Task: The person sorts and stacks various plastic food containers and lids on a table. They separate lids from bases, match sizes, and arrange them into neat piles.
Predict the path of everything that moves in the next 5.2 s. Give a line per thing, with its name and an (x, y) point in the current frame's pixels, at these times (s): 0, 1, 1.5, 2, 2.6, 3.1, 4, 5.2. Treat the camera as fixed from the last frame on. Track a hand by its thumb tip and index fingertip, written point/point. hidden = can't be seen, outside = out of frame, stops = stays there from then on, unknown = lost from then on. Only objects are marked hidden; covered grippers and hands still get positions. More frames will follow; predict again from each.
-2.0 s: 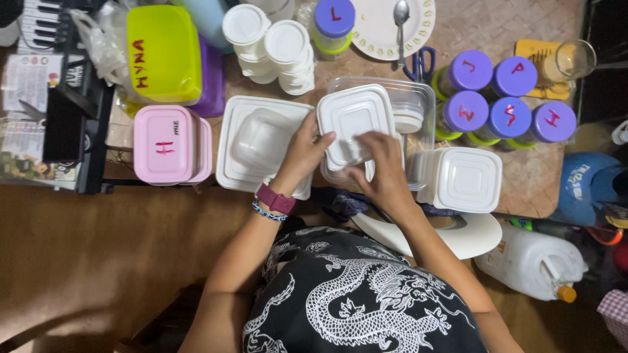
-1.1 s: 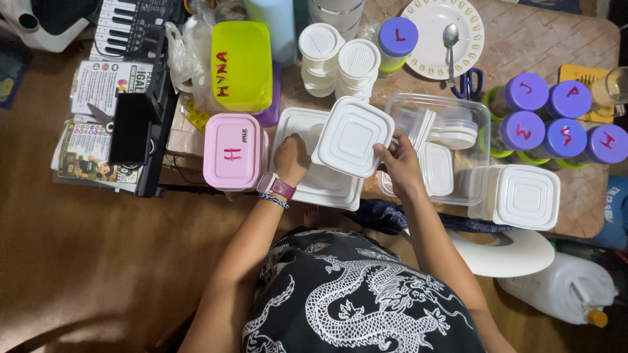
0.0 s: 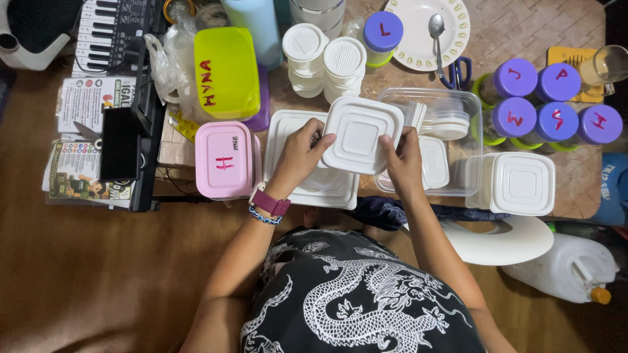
white square lid: (361, 135) (377, 145) (387, 143) (394, 122) (456, 120) (547, 156) (565, 179) (525, 174)
clear square container: hidden (372, 126) hidden hidden hidden (499, 182) hidden (488, 175)
white square lid: (432, 162) (432, 162) (432, 162) (432, 162) (432, 162) (432, 162) (432, 162) (419, 151)
left hand: (333, 138)/(321, 137) (340, 142)/(335, 135) (350, 140)/(344, 141) (360, 134)/(355, 128) (408, 141)/(398, 127) (462, 147)/(456, 133) (512, 193)/(497, 158) (392, 175)/(393, 161)
right hand: (384, 137)/(390, 135) (399, 145)/(411, 140) (428, 122)/(426, 119) (417, 143)/(409, 153) (456, 153)/(450, 156) (518, 186)/(534, 174) (558, 181)/(576, 155) (405, 174)/(415, 155)

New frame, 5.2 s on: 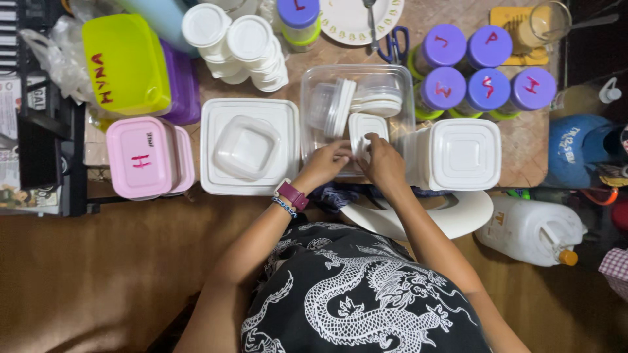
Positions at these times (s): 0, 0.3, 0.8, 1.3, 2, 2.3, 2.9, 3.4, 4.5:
white square lid: (368, 132) (361, 134) (319, 111) (286, 121) (284, 126) (296, 119) (328, 118) (326, 107) (368, 84)
clear square container: (245, 147) (245, 147) (266, 150) (270, 140) (264, 140) hidden hidden hidden hidden
left hand: (347, 159)/(349, 143) (343, 166)/(352, 147) (236, 147)/(234, 134) (248, 142)/(237, 133) (261, 126)/(268, 123) (265, 116)/(269, 115) (298, 88)/(292, 97) (293, 77)/(290, 85) (328, 97)/(323, 86)
right hand: (358, 158)/(367, 137) (367, 150)/(376, 133) (319, 159)/(318, 137) (298, 168)/(289, 151) (304, 168)/(281, 157) (335, 107)/(339, 110) (367, 97)/(368, 109) (373, 82)/(364, 91) (404, 120)/(407, 99)

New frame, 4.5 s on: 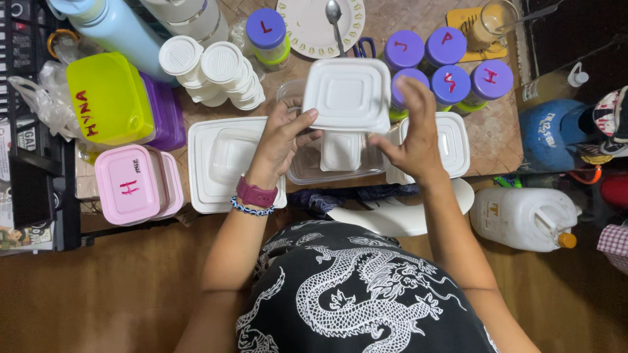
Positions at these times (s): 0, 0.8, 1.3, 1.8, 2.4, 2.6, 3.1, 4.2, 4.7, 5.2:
white square lid: (347, 95) (377, 136) (412, 119) (458, 138) stops
clear square container: hidden hidden hidden (436, 169) (421, 147) stops
white square lid: (341, 151) (341, 151) (341, 151) (341, 151) (341, 151) (341, 151) (341, 151) (344, 134) (259, 138) (250, 147)
clear square container: (235, 156) (235, 156) (235, 156) (235, 156) (235, 156) (235, 156) (235, 156) (246, 156) (252, 150) (251, 157)
left hand: (312, 113)/(306, 103) (364, 144)/(369, 128) (357, 115)/(350, 80) (425, 152)/(415, 111) (421, 142)/(410, 106) (386, 128)/(378, 104) (302, 138)/(296, 122) (223, 156)/(216, 154) (223, 148)/(231, 149) (230, 149)/(239, 144)
right hand: (386, 124)/(385, 104) (381, 137)/(383, 129) (452, 139)/(443, 132) (497, 158)/(494, 156) (545, 159)/(546, 132) (598, 200)/(592, 184) (503, 186)/(489, 176) (333, 156)/(345, 153) (274, 179)/(272, 169) (263, 182)/(258, 172)

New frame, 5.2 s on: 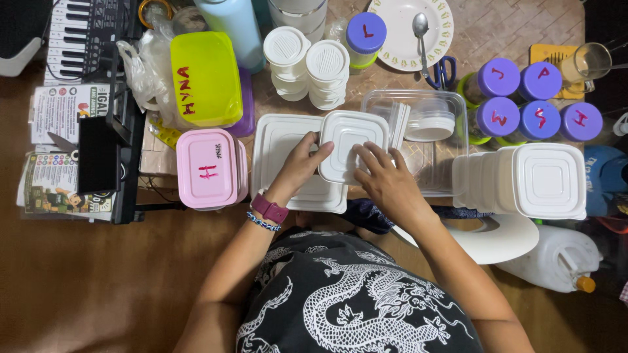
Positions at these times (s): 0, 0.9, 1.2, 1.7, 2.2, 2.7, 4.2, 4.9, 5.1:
white square lid: (353, 147) (395, 161) (422, 155) (466, 109) (488, 106) (528, 111) (586, 160) stops
clear square container: (345, 157) (395, 147) (421, 143) hidden hidden hidden (541, 158) stops
round container with white lid: (430, 122) (430, 122) (430, 122) (430, 122) (430, 122) (430, 122) (430, 122) (426, 117) (440, 112)
left hand: (331, 146)/(331, 141) (380, 132)/(370, 124) (401, 127)/(389, 119) (422, 127)/(413, 112) (437, 129)/(427, 112) (474, 140)/(464, 120) (385, 122)/(381, 114) (383, 145)/(383, 136) (403, 136)/(397, 113)
right hand: (363, 185)/(361, 174) (418, 142)/(422, 145) (445, 131)/(447, 135) (474, 145)/(463, 155) (491, 140)/(476, 161) (538, 146)/(515, 160) (458, 163)/(463, 145) (451, 119)/(447, 107) (471, 130)/(470, 109)

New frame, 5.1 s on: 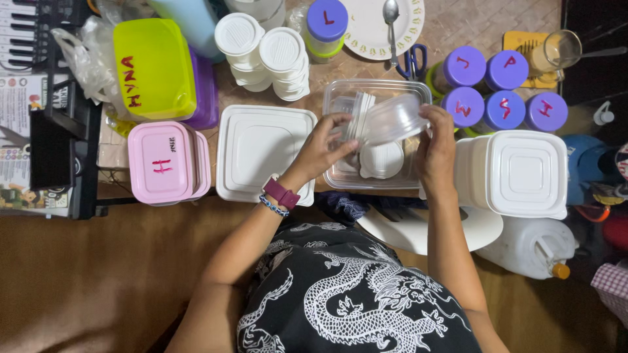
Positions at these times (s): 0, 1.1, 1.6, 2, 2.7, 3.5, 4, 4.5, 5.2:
clear round container: (391, 124) (325, 115) (319, 134) (314, 139) (311, 142) (330, 144) (343, 156) (312, 137) (281, 133)
white round lid: (381, 158) (381, 158) (381, 158) (381, 158) (384, 158) (369, 152) (351, 153) (320, 156) (293, 149)
left hand: (355, 143)/(351, 117) (307, 116)/(318, 100) (289, 131)/(320, 112) (285, 140)/(322, 119) (284, 134)/(318, 126) (302, 128)/(339, 123) (318, 146)/(337, 131) (308, 147)/(305, 136) (297, 157)/(285, 130)
right hand: (427, 135)/(423, 114) (431, 135)/(434, 123) (424, 124)/(424, 97) (396, 135)/(397, 118) (376, 160)/(385, 161) (400, 138)/(397, 137) (365, 128)/(373, 129) (338, 144)/(350, 140) (321, 151)/(327, 139)

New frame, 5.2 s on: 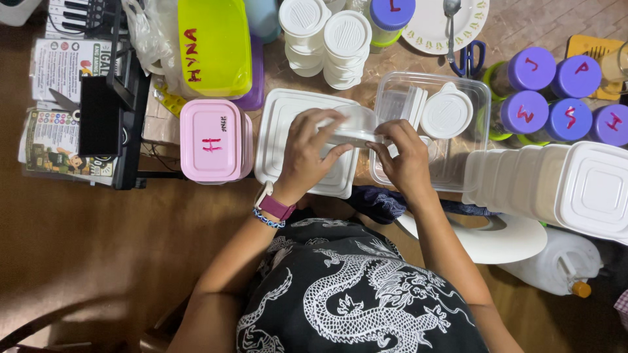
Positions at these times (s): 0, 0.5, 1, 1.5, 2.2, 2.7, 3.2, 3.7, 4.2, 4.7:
clear round container: (353, 123) (357, 126) (363, 123) (360, 107) (306, 125) stops
white round lid: (355, 140) (362, 142) (365, 140) (359, 128) (307, 118) stops
white round lid: hidden hidden hidden (403, 149) (403, 149) (398, 163) (405, 157) (394, 172) (400, 173) (400, 173)
round container with white lid: (446, 114) (446, 114) (446, 114) (446, 114) (446, 114) (446, 114) (446, 114) (437, 122) (453, 128) (437, 144)
clear round container: hidden hidden hidden hidden hidden hidden hidden (427, 130) (428, 127) (448, 140)
left hand: (349, 148)/(344, 119) (350, 144)/(353, 135) (353, 149)/(356, 130) (334, 124)/(328, 117) (289, 123)/(285, 123) (311, 133)/(278, 110) (381, 162)/(396, 154) (387, 178)/(393, 165) (421, 160)/(393, 86) (398, 170)/(385, 95)
right hand: (370, 145)/(379, 133) (369, 145)/(377, 136) (379, 145)/(386, 136) (376, 137)/(394, 128) (435, 145)/(431, 123) (415, 167)/(420, 157) (435, 140)/(422, 144) (434, 133)/(441, 134) (416, 177)/(440, 154) (451, 148)/(457, 124)

